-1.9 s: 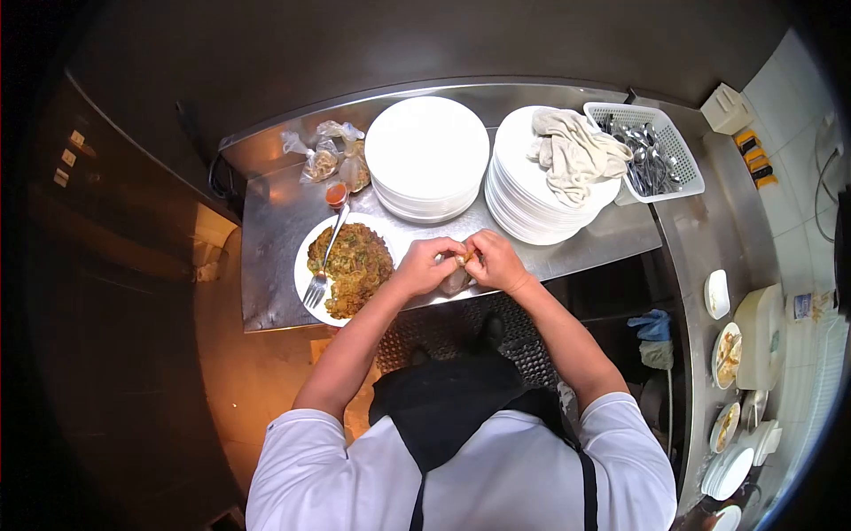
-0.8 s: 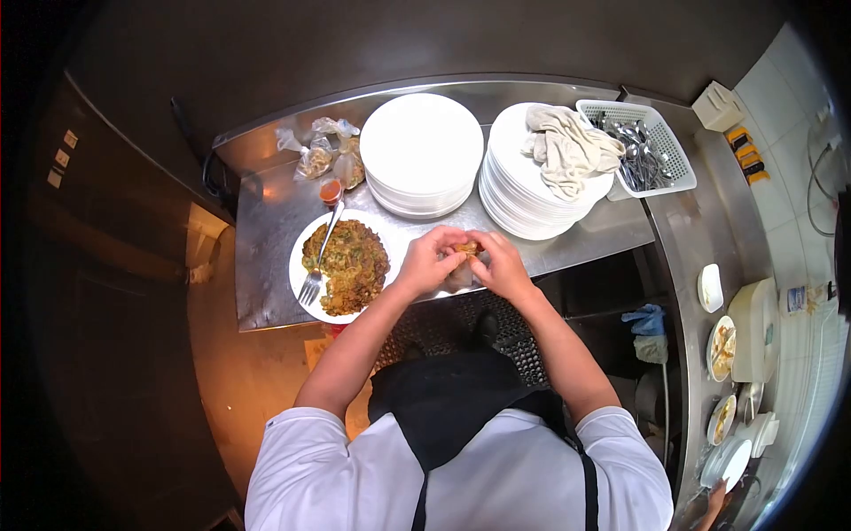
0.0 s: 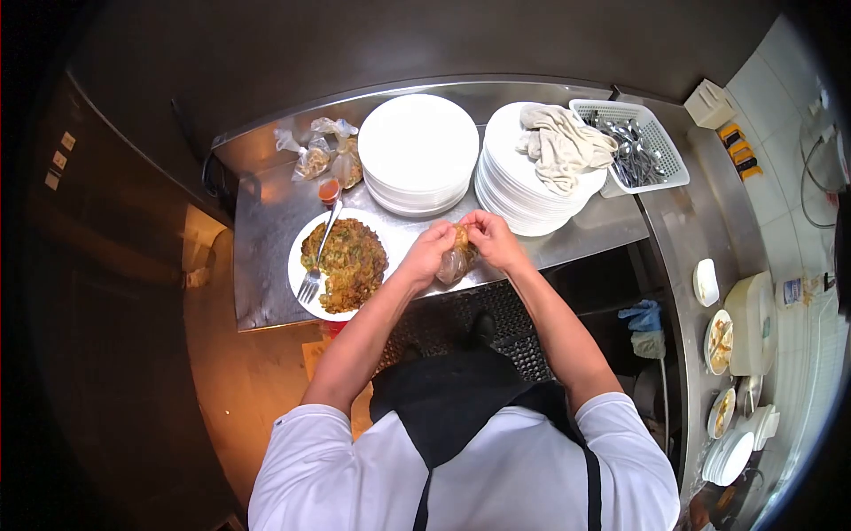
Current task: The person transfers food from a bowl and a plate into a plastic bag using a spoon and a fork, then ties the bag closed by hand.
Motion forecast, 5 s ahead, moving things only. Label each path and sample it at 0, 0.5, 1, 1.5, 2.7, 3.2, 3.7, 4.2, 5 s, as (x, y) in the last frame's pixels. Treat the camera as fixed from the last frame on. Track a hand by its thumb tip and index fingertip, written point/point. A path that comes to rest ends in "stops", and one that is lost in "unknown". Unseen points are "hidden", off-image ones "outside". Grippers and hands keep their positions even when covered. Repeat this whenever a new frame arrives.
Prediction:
small plastic bag of dark brown food: (456, 259) (454, 255) (454, 255) (465, 266) (470, 231) (528, 271) (611, 297) (461, 232) (488, 265)
left hand: (454, 231)/(465, 230) (455, 223)/(463, 224) (448, 221)/(458, 224) (466, 241)/(462, 235) (483, 252)/(470, 210) (512, 264)/(515, 261) (603, 292)/(604, 276) (452, 237)/(441, 243) (476, 248)/(473, 251)
right hand: (463, 228)/(459, 226) (465, 236)/(466, 231) (461, 231)/(462, 225) (461, 228)/(467, 218) (462, 226)/(470, 217) (541, 279)/(551, 253) (634, 272)/(629, 255) (458, 258)/(455, 260) (474, 234)/(480, 242)

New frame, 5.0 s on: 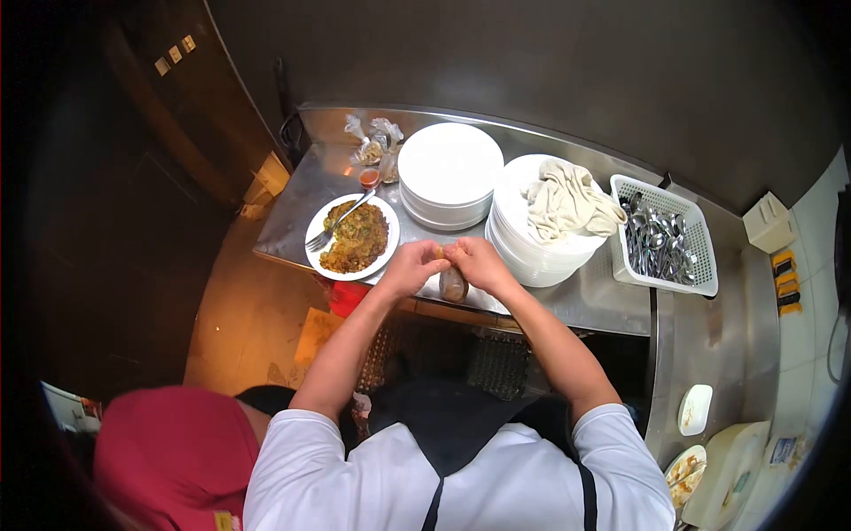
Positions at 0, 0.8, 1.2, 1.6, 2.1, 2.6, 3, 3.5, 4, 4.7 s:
small plastic bag of dark brown food: (452, 280) (430, 272) (436, 267) (447, 262) (441, 273) (441, 272) (442, 276) (443, 263) stops
left hand: (447, 261)/(444, 262) (427, 245)/(427, 241) (435, 239)/(438, 235) (437, 241)/(445, 233) (439, 244)/(444, 241) (441, 245)/(451, 226) (444, 247)/(451, 231) (435, 243)/(432, 241) (433, 249)/(430, 244) (422, 217)/(422, 217)
right hand: (447, 246)/(455, 258) (438, 247)/(436, 246) (438, 252)/(444, 249) (452, 243)/(457, 246) (447, 253)/(453, 249) (446, 244)/(450, 245) (452, 252)/(458, 248) (447, 246)/(468, 244) (440, 254)/(456, 247) (445, 256)/(448, 257)

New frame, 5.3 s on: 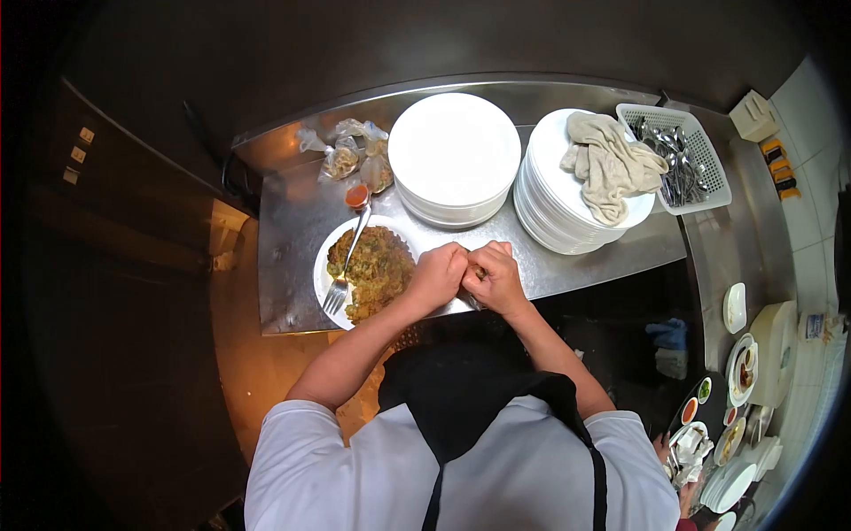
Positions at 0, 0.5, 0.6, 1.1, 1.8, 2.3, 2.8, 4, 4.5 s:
small plastic bag of dark brown food: (475, 281) (475, 276) (470, 271) (307, 200) (308, 175) (308, 175) (308, 175) hidden hidden
left hand: (463, 251)/(462, 262) (464, 257)/(474, 267) (454, 255)/(460, 267) (280, 171)/(288, 187) (545, 323)/(557, 302) (631, 295)/(643, 266) (635, 329)/(623, 320) (677, 329)/(672, 328) (613, 353)/(611, 337)
right hand: (468, 271)/(471, 265) (473, 272)/(470, 266) (459, 273)/(463, 254) (537, 276)/(485, 245) (623, 335)/(615, 340) (689, 291)/(692, 291) (678, 342)/(672, 334) (684, 342)/(682, 347) (678, 326)/(684, 331)

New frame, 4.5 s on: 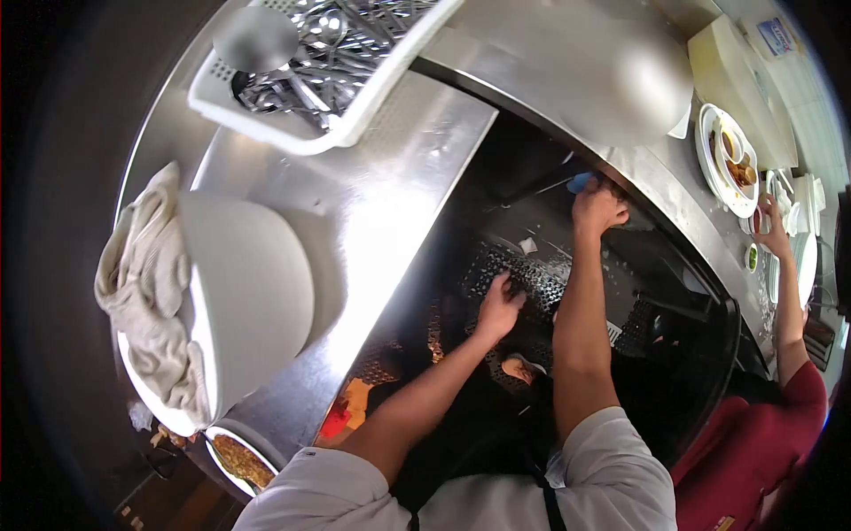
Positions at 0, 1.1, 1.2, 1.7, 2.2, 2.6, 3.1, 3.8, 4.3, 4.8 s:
large clear plastic bag: hidden hidden hidden (381, 221) (364, 234) (390, 242) (427, 251) (521, 320) (497, 456) outside
dark tray of plastic bags: hidden (366, 234) (380, 238) (387, 229) (393, 226) (397, 230) hidden hidden hidden hidden
left hand: (523, 297)/(507, 274) (385, 336)/(363, 326) (385, 318)/(363, 307) (386, 245)/(373, 233) (350, 249)/(351, 250) (367, 258)/(366, 260) (378, 255)/(370, 257) (445, 288)/(439, 284) (384, 480)/(385, 453) outside
right hand: (589, 177)/(604, 173) (374, 231)/(367, 235) (393, 240)/(386, 245) (406, 250)/(400, 263) (403, 251)/(401, 262) (402, 252)/(399, 260) (448, 245)/(443, 249) (563, 306)/(536, 300) (660, 384)/(647, 355) outside

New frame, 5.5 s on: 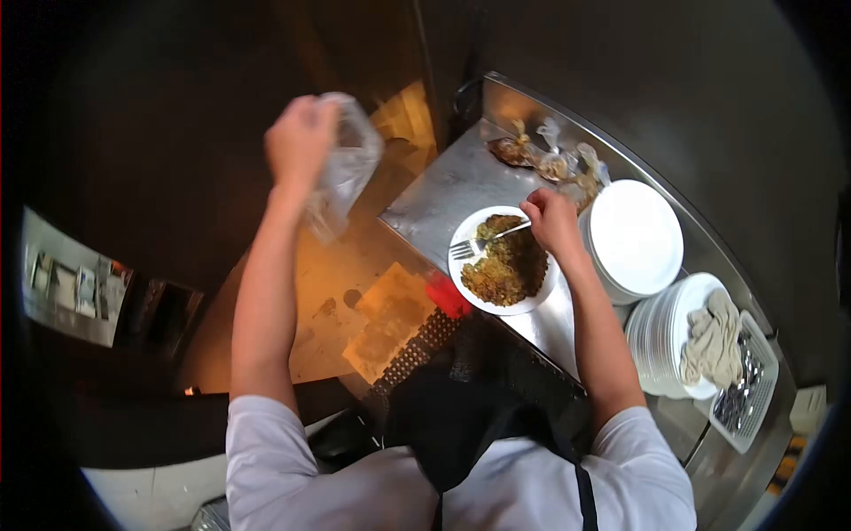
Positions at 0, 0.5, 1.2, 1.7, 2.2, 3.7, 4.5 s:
large clear plastic bag: (342, 166) (443, 171) (425, 187) (432, 196) (441, 182) (436, 217) (451, 209)
metal fork: (489, 239) (491, 237) (484, 237) (504, 228) (550, 291) (485, 187) (517, 214)
white dinner plate: (503, 260) (503, 260) (503, 260) (503, 260) (506, 259) (500, 269) (470, 289)
fried omelette: (507, 263) (507, 263) (507, 263) (507, 263) (508, 261) (500, 269) (470, 293)
left hand: (333, 100)/(319, 109) (420, 163)/(410, 147) (424, 209)/(415, 210) (433, 230)/(419, 220) (444, 230)/(429, 208) (445, 279)/(442, 280) (413, 259)/(417, 261)
right hand: (520, 206)/(530, 200) (482, 160)/(482, 152) (517, 227)/(514, 223) (529, 230)/(529, 227) (537, 290)/(550, 298) (508, 204)/(507, 204) (513, 250)/(528, 253)

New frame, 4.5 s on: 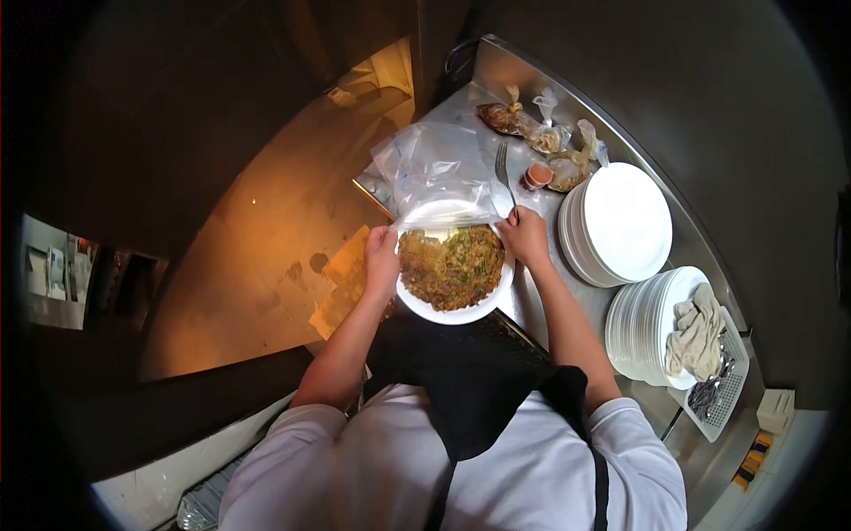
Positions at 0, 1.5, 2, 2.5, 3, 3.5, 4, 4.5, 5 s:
large clear plastic bag: (436, 175) (447, 156) (447, 164) (443, 165) (446, 164) (448, 167) (445, 164) stops
metal fork: (508, 186) hidden (455, 239) (459, 249) (439, 243) (517, 248) (508, 224) (501, 223) (506, 216)
white dinner plate: (452, 263) (449, 233) (446, 245) (445, 236) (448, 234) (447, 246) (444, 248) (445, 256) (447, 257)
fried omelette: (452, 267) (448, 232) (442, 246) (443, 239) (451, 229) (451, 233) (445, 227) (443, 216) (444, 204)
left hand: (391, 228)/(396, 230) (393, 193)/(396, 192) (400, 203)/(402, 201) (395, 198)/(396, 197) (396, 200)/(396, 197) (392, 202)/(394, 200) (389, 203)/(392, 200) (391, 207)/(396, 205) (393, 212)/(397, 209)
right hand: (500, 223)/(516, 228) (514, 231)/(545, 239) (463, 270)/(490, 254) (487, 275)/(492, 272) (456, 282)/(460, 272) (566, 279)/(553, 266) (557, 257)/(544, 245) (550, 257)/(536, 244) (534, 256)/(528, 245)

